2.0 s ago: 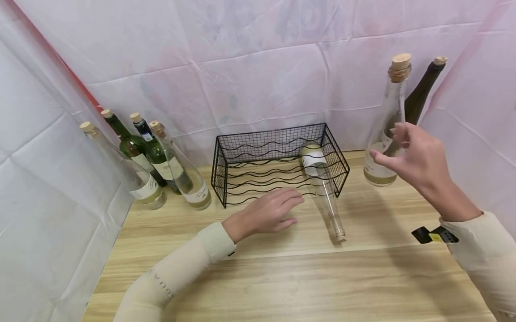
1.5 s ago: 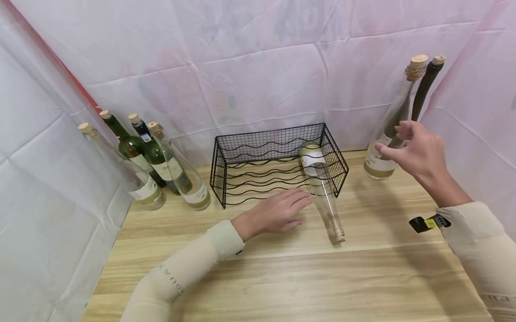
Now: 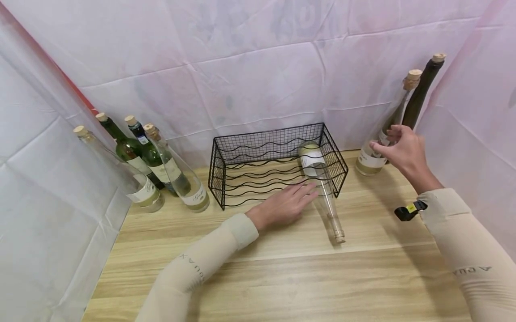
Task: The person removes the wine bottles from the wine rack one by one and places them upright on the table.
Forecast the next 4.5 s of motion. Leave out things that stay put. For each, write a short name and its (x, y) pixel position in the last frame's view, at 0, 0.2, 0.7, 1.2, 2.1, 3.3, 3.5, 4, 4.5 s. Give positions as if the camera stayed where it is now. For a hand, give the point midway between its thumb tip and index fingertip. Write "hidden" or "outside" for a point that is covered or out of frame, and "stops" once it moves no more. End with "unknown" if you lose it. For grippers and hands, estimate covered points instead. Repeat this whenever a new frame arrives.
clear glass wine bottle with cork and white label: (321, 186) (321, 186) (321, 186) (321, 186) (321, 186) (320, 188) (320, 190) (318, 193) (319, 203)
left hand: (321, 201) (323, 198) (326, 195) (333, 196) (338, 192) (340, 199) (340, 200) (334, 200) (333, 209)
right hand: (394, 133) (394, 134) (396, 134) (396, 136) (400, 135) (414, 137) (415, 137) unknown

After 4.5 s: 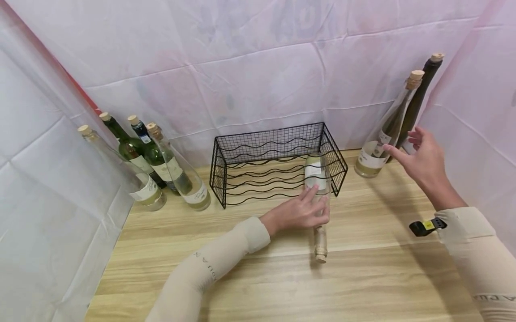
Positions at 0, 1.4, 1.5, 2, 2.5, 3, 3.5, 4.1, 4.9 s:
clear glass wine bottle with cork and white label: (318, 202) (303, 209) (303, 210) (298, 210) (294, 204) (292, 198) (289, 194) stops
left hand: (333, 208) (310, 215) (309, 216) (304, 212) (301, 211) (300, 203) (302, 198) (300, 194) (301, 194)
right hand: (416, 135) (412, 135) (411, 135) (402, 136) (388, 141) (362, 153) (331, 179) (310, 193) (305, 203)

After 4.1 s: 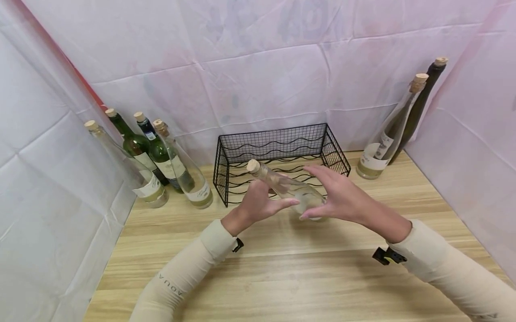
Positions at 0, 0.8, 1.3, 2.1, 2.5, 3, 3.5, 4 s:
clear glass wine bottle with cork and white label: (292, 191) (292, 191) (296, 193) (303, 194) (312, 190) (328, 180) (356, 172) (382, 164)
left hand: (304, 193) (305, 193) (310, 196) (314, 194) (311, 193) (303, 190) (280, 179) (266, 175)
right hand: (313, 193) (308, 202) (309, 203) (315, 202) (322, 200) (340, 196) (366, 187) (389, 182)

